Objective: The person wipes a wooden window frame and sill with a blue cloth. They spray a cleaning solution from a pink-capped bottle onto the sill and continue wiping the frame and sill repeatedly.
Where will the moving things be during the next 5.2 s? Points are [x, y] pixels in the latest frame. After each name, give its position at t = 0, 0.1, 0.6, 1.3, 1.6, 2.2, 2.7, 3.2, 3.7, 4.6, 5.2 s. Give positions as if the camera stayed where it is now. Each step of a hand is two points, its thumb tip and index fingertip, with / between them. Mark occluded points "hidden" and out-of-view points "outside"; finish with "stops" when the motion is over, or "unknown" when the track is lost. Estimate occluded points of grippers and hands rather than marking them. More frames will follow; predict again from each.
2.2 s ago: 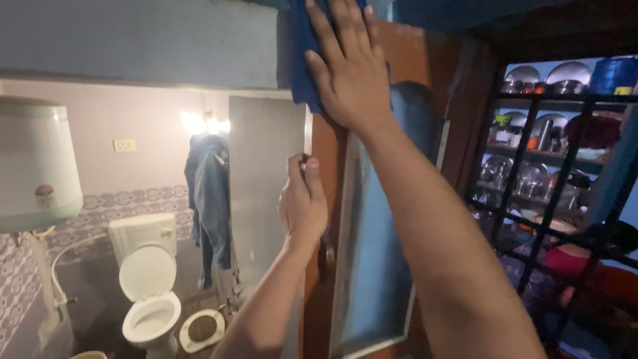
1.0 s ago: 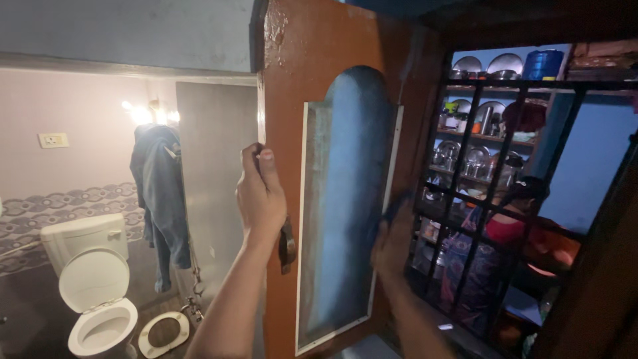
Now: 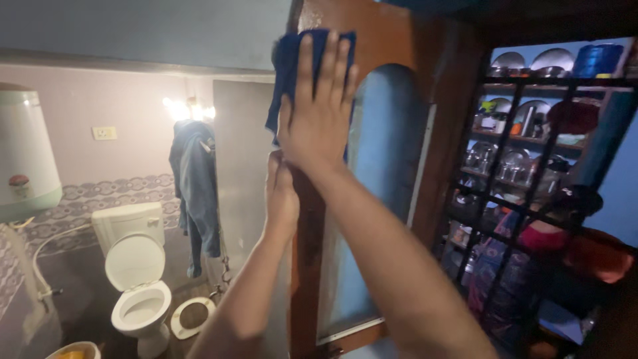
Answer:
blue cloth: [309, 80] [309, 58] [360, 119] outside outside outside outside outside outside [504, 320] [479, 296]
wooden window shutter with arched glass pane: [374, 189] [378, 186] [414, 196] [502, 209] [546, 238] [547, 223] [551, 226] [563, 231] [537, 232] stops
left hand: [284, 163]/[293, 152] [287, 166]/[297, 161] [303, 185]/[339, 177] [570, 279]/[519, 213] outside/[604, 214] outside/[634, 230] outside outside outside [501, 292]/[494, 283] [461, 259]/[452, 253]
right hand: [284, 96]/[314, 36] [290, 77]/[320, 14] [342, 138]/[390, 78] outside [596, 334]/outside outside outside outside outside outside outside

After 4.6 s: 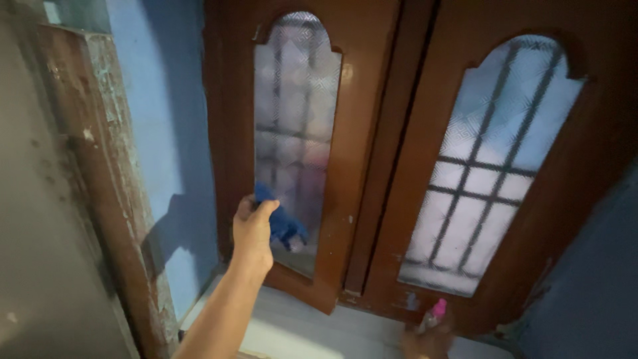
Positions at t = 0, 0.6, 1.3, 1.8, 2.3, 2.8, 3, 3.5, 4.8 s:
blue cloth: [281, 221] [260, 211] [213, 226] [224, 248] [251, 229] [210, 211] [227, 223] [268, 214] [301, 48]
clear spray bottle with pink cap: [432, 319] [355, 230] [309, 168] [302, 167] [308, 121] [322, 258] [368, 281] [426, 314] hidden
wooden window shutter with arched glass pane: [294, 145] [294, 145] [294, 145] [294, 145] [294, 145] [294, 145] [294, 145] [294, 145] [311, 140]
left hand: [274, 201]/[270, 196] [239, 185]/[232, 182] [190, 196]/[185, 193] [220, 212]/[206, 191] [231, 216]/[241, 187] [205, 197]/[202, 189] [217, 206]/[213, 199] [263, 195]/[261, 189] [332, 58]/[324, 23]
right hand: [416, 318]/[443, 299] [346, 246]/[370, 192] [316, 170]/[333, 121] [304, 174]/[328, 123] [327, 136]/[327, 77] [324, 262]/[327, 228] [353, 284]/[381, 266] [395, 289]/[430, 281] [372, 110]/[384, 101]

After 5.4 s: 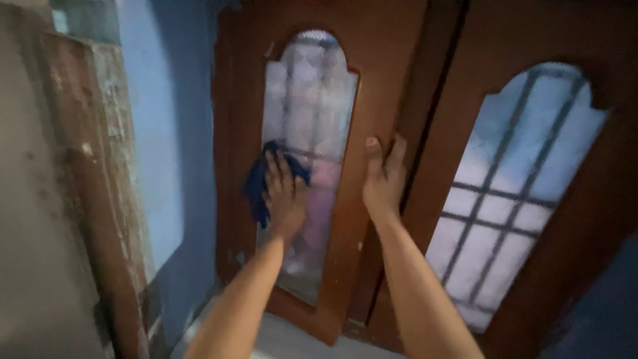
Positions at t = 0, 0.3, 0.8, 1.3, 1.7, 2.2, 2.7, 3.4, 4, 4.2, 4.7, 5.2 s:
blue cloth: [274, 182] [316, 110] [310, 197] [280, 113] [265, 215] outside [406, 12] [365, 146] [332, 246] [357, 149] outside [226, 43]
wooden window shutter with arched glass pane: [304, 165] [303, 166] [303, 161] [302, 170] [300, 167] [303, 157] [302, 154] [298, 160] [295, 162] [292, 157] [301, 147] [297, 155]
left hand: [297, 177]/[279, 154] [316, 105]/[334, 79] [321, 221]/[330, 183] [297, 125]/[288, 92] [277, 215]/[250, 189] outside [417, 24]/outside [380, 172]/[382, 134] [343, 263]/[344, 231] [371, 168]/[381, 126] outside [234, 60]/[203, 19]
right hand: [373, 146]/[386, 135] [374, 144]/[389, 134] [374, 143]/[392, 134] [372, 145]/[387, 133] [371, 144]/[383, 134] [369, 136]/[382, 123] [377, 138]/[386, 126] [419, 162]/[383, 140] [393, 156]/[376, 143] [405, 159]/[384, 135] [365, 150]/[379, 134] [360, 155]/[380, 140]

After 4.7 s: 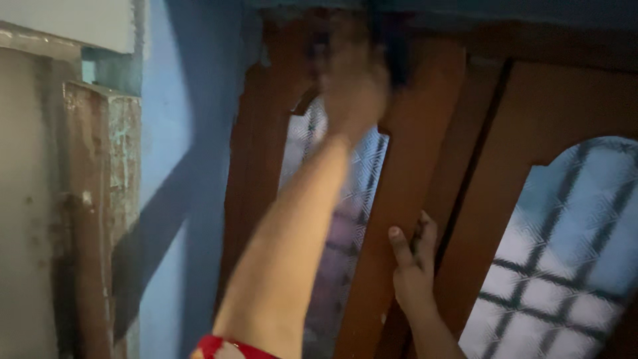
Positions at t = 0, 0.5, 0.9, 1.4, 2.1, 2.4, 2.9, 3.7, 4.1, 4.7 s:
blue cloth: [361, 52] [258, 110] [246, 247] [297, 234] [296, 314] [317, 230] [329, 280] [254, 350] outside outside
wooden window shutter with arched glass pane: [324, 214] [319, 223] [318, 232] [324, 238] [324, 237] [328, 237] [326, 233] [325, 233] [326, 228] [319, 225]
left hand: [380, 59]/[367, 41] [264, 126]/[239, 88] [259, 252]/[227, 220] [313, 247]/[286, 202] [303, 318]/[285, 277] [322, 241]/[312, 199] [333, 303]/[351, 263] outside/[251, 342] outside outside
right hand: [397, 229]/[412, 209] [392, 233]/[412, 216] [393, 239]/[416, 219] [395, 244]/[415, 222] [390, 249]/[412, 230] [394, 249]/[416, 228] [425, 248]/[419, 230] [405, 262]/[420, 232] outside/[396, 340] outside

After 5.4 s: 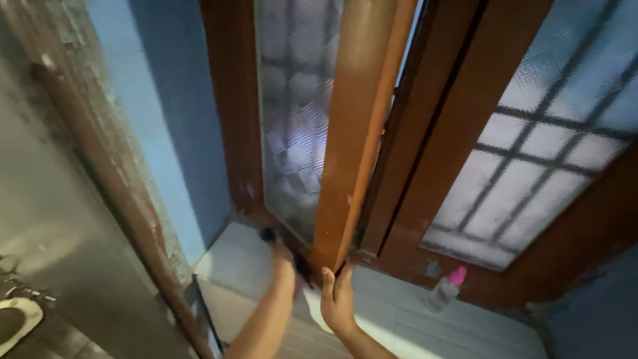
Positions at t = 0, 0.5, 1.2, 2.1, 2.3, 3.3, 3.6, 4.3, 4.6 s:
blue cloth: [287, 252] [265, 229] [226, 112] [282, 228] [328, 255] outside outside outside outside
clear spray bottle with pink cap: [447, 290] [447, 290] [447, 290] [447, 290] [447, 290] [469, 311] [478, 327] [502, 357] [496, 353]
wooden window shutter with arched glass pane: [301, 85] [294, 82] [309, 92] [307, 86] [312, 90] [343, 137] stops
left hand: [275, 232]/[288, 231] [264, 216]/[272, 216] [245, 130]/[218, 114] [290, 220]/[273, 219] [334, 258]/[314, 247] [485, 336]/[459, 274] [477, 348]/[468, 291] outside/[531, 353] outside/[521, 342]
right hand: [327, 268]/[343, 250] [324, 273]/[340, 253] [347, 252]/[361, 239] [345, 247]/[370, 237] [357, 244]/[375, 241] outside outside outside outside

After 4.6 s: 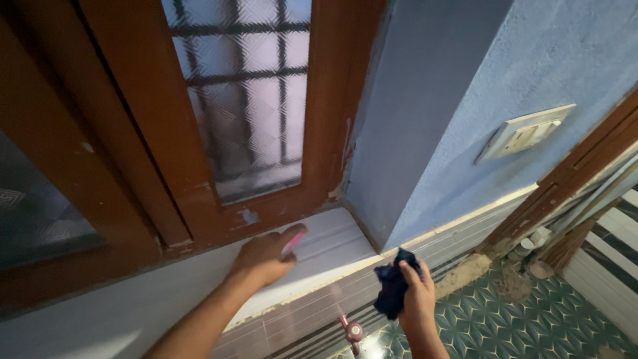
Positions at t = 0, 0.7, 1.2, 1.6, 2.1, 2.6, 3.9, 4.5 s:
blue cloth: [395, 285] [342, 233] [277, 251] [274, 256] [329, 230] [311, 261] [253, 270] [177, 294]
clear spray bottle with pink cap: [286, 249] [179, 271] [193, 247] [201, 238] [217, 228] [309, 203] [324, 206] [324, 206]
left hand: [292, 258]/[300, 228] [198, 265]/[180, 252] [211, 244]/[185, 231] [219, 235]/[196, 230] [228, 232]/[215, 211] [321, 211]/[309, 197] [272, 271]/[265, 239] [191, 293]/[178, 261]
right hand: [406, 263]/[406, 257] [319, 232]/[330, 212] [269, 262]/[263, 239] [251, 269]/[252, 252] [311, 233]/[311, 216] [289, 278]/[285, 261] [274, 253]/[273, 243] [236, 266]/[230, 258]

